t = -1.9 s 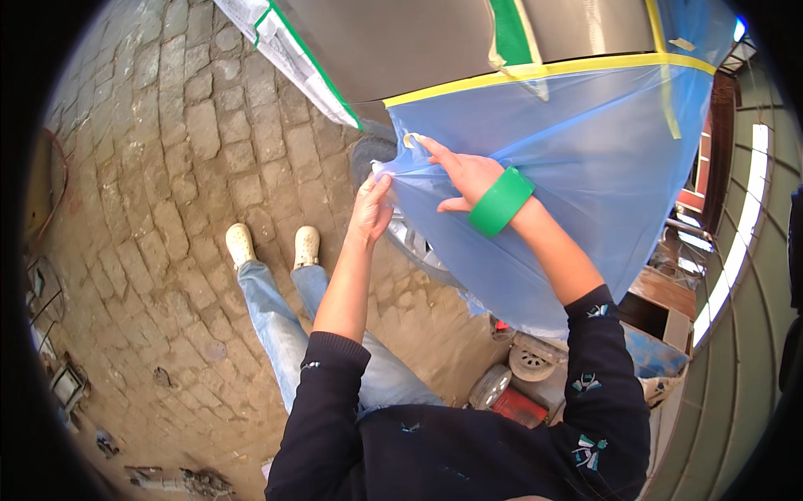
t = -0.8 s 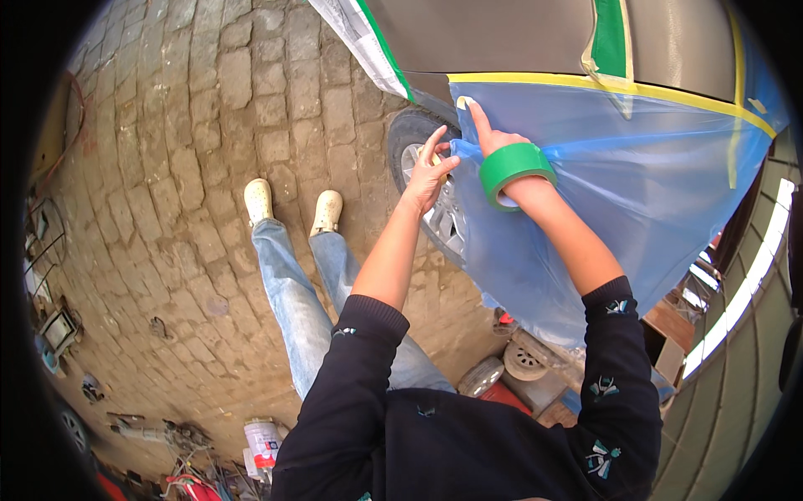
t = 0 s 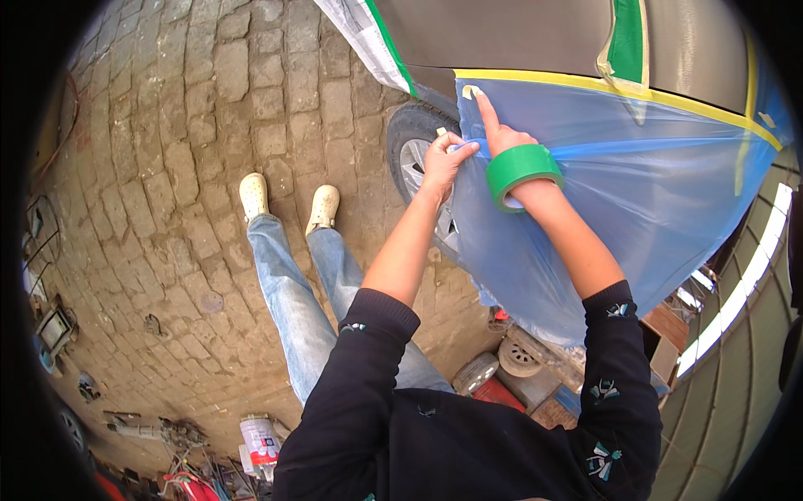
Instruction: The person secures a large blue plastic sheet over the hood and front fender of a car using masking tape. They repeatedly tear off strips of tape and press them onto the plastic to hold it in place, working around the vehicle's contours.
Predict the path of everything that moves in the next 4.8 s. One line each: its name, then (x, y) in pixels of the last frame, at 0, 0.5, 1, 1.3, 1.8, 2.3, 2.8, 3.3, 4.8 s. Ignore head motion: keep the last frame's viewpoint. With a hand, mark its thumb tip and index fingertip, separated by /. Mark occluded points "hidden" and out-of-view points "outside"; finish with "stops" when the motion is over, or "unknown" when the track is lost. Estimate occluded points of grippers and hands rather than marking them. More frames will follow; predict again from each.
blue plastic sheet: (615, 200) (613, 197) (611, 200) (610, 198) (615, 201) (619, 198) (620, 198) (621, 197) (593, 192)
yellow masking tape roll: (442, 135) (441, 136) (441, 136) (442, 134) (441, 137) (439, 136) (439, 138) (432, 137) (406, 162)
short piece of masking tape: (469, 91) (482, 147) (477, 138) (474, 149) (475, 142) (473, 140) (475, 143) hidden (482, 143)
left hand: (475, 145)/(466, 147) (477, 143)/(476, 142) (477, 141)/(477, 143) (476, 142)/(477, 143) (476, 142)/(477, 145) (474, 141)/(478, 142) (472, 142)/(477, 143) (480, 140)/(477, 144) (443, 175)/(436, 164)
right hand: (495, 144)/(485, 95) (487, 177)/(498, 146) (477, 172)/(490, 145) (480, 155)/(486, 149) (484, 142)/(488, 136) (485, 138)/(490, 137) (480, 150)/(484, 130) (479, 143)/(485, 130) (532, 234)/(546, 236)

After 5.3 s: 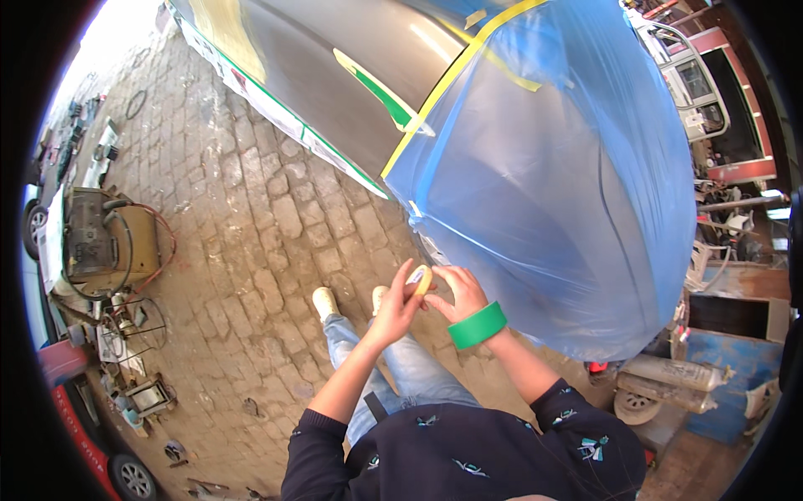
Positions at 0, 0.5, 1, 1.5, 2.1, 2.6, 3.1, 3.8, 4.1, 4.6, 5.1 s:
yellow masking tape roll: (419, 281) (421, 295) (387, 324) (328, 325) (315, 327) (309, 332) (334, 342) (326, 340) (330, 339) (331, 340) (379, 366)
left hand: (420, 295)/(410, 260) (424, 319)/(422, 273) (384, 344)/(386, 303) (336, 340)/(325, 309) (321, 340)/(307, 310) (317, 347)/(301, 321) (337, 352)/(326, 331) (332, 349)/(320, 330) (334, 348)/(323, 330) (336, 348)/(323, 328) (381, 380)/(378, 352)
right hand: (428, 298)/(436, 269) (440, 300)/(444, 286) (435, 247)/(480, 205) (450, 85)/(481, 36) (460, 82)/(484, 29) (460, 89)/(480, 35) (466, 102)/(486, 42) (496, 66)/(500, 26) (502, 68)/(496, 33) (458, 149)/(462, 98) (390, 374)/(397, 350)

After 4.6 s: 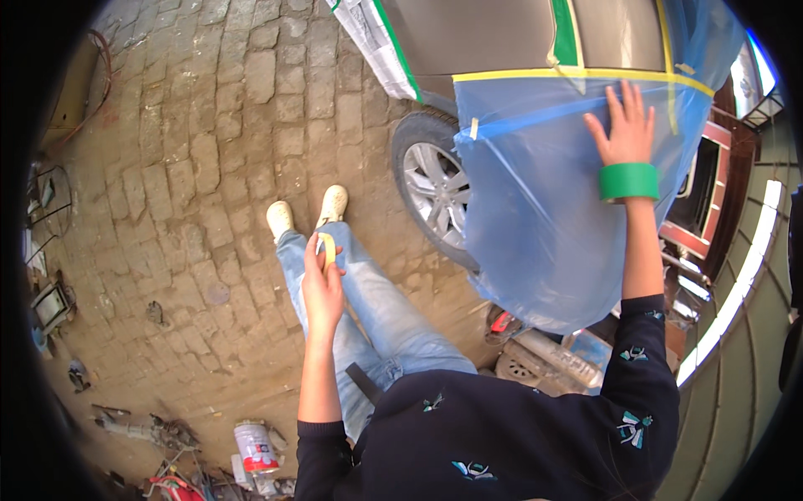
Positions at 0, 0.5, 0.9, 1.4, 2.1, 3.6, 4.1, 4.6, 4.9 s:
blue plastic sheet: (565, 188) (565, 188) (565, 188) (565, 188) (565, 188) (545, 260) (548, 259) (547, 243) (555, 247)
yellow masking tape roll: (325, 252) (388, 297) (429, 319) (449, 332) (450, 240) (448, 244) hidden hidden hidden
short piece of masking tape: hidden hidden hidden (457, 346) (490, 310) (509, 241) (511, 236) (521, 240) (527, 252)
left hand: (329, 265)/(315, 234) (388, 314)/(390, 279) (424, 334)/(433, 308) (448, 340)/(447, 339) (461, 219)/(457, 214) (468, 247)/(441, 229) (501, 248)/(498, 234) (502, 238)/(497, 226) (501, 236)/(497, 226)
right hand: (586, 117)/(617, 88) (408, 310)/(415, 281) (439, 320)/(442, 318) (457, 350)/(463, 350) (489, 313)/(493, 311) (510, 255)/(515, 245) (510, 252)/(515, 240) (515, 258)/(529, 251) (515, 265)/(534, 262)

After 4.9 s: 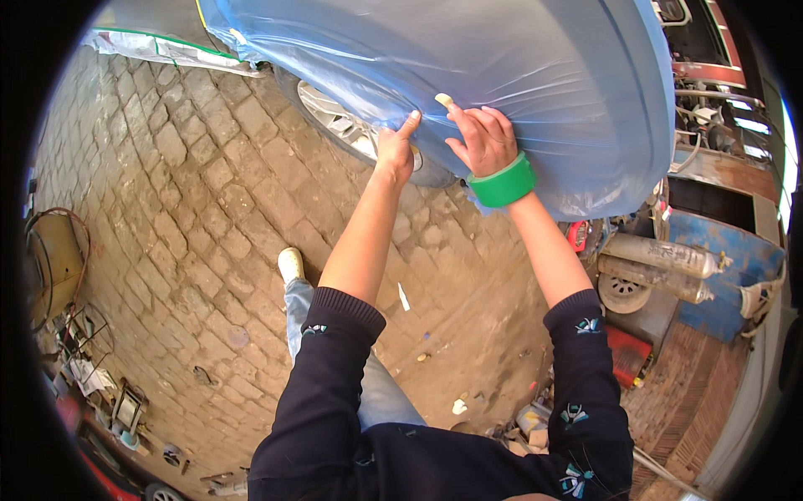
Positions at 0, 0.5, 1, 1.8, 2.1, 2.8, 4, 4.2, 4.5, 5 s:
blue plastic sheet: (514, 75) (502, 35) (492, 59) (494, 68) (488, 69) (489, 71) (489, 79) (487, 77) stops
short piece of masking tape: (444, 100) (409, 97) (396, 102) (394, 95) (399, 91) (401, 90) (422, 126) (419, 122) (411, 119) (417, 112)
left hand: (419, 112)/(413, 103) (418, 112)/(418, 105) (429, 127)/(425, 115) (421, 111)/(419, 102) (416, 108)/(418, 104) (423, 106)/(424, 100) (431, 111)/(428, 110) stops
right hand: (456, 134)/(457, 104) (442, 118)/(417, 102) (442, 116)/(412, 98) (440, 113)/(408, 92) (438, 109)/(414, 90) (434, 110)/(418, 90) (443, 131)/(447, 122) (440, 120)/(447, 118) (436, 121)/(442, 118) (441, 110)/(445, 112)

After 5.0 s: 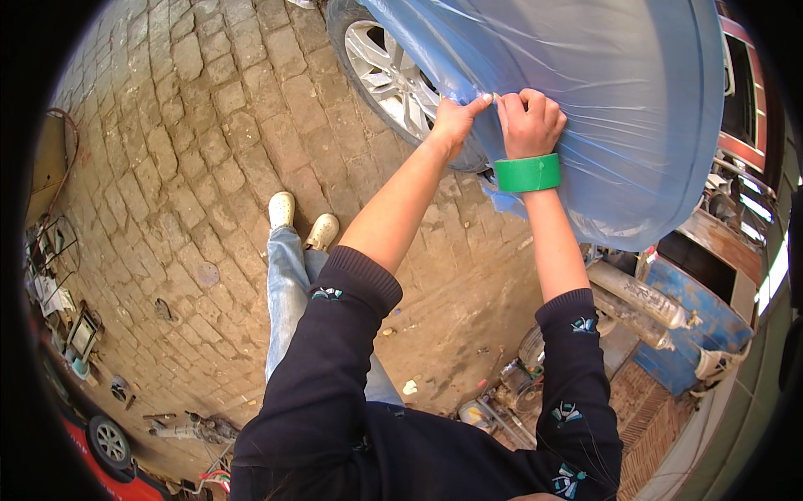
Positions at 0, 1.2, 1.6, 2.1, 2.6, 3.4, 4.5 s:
blue plastic sheet: (587, 94) (586, 93) (598, 117) (610, 118) stops
yellow masking tape roll: hidden hidden hidden hidden (370, 351) (242, 427) (214, 404)
short piece of masking tape: (493, 96) (500, 96) (504, 99) (510, 103) (510, 103) (510, 103) hidden
left hand: (491, 97)/(484, 94) (493, 97)/(484, 88) (496, 97)/(487, 93) (272, 248)/(266, 231) (355, 359)/(356, 311) (242, 433)/(240, 409) (215, 407)/(220, 397)
right hand: (504, 101)/(509, 105) (521, 116)/(530, 106) (504, 188)/(513, 181) (407, 320)/(422, 310) (375, 378)/(387, 354) (258, 430)/(258, 424) (234, 412)/(239, 410)

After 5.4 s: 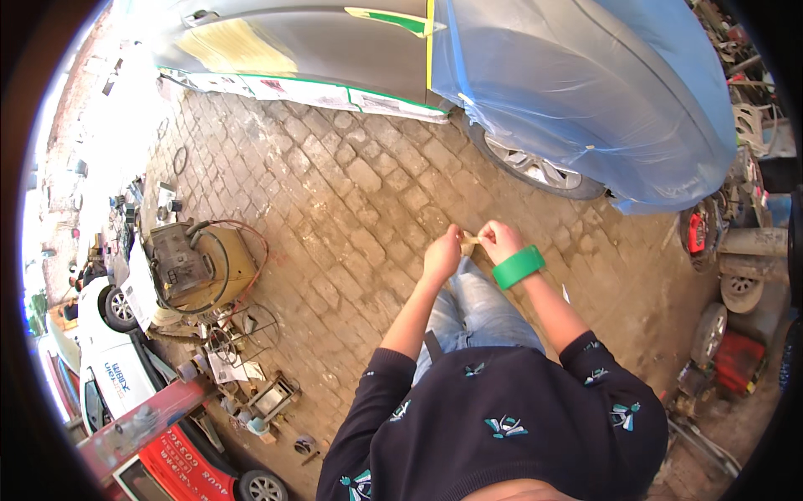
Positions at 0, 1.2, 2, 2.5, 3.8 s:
yellow masking tape roll: (464, 243) (422, 106) (420, 102) (419, 100) (399, 109)
left hand: (457, 239)/(457, 235) (445, 101)/(442, 104) (445, 96)/(441, 99) (446, 97)/(442, 100) (424, 102)/(412, 113)
right hand: (480, 236)/(483, 236) (453, 106)/(457, 105) (457, 101)/(462, 101) (456, 100)/(461, 103) (490, 182)/(496, 195)

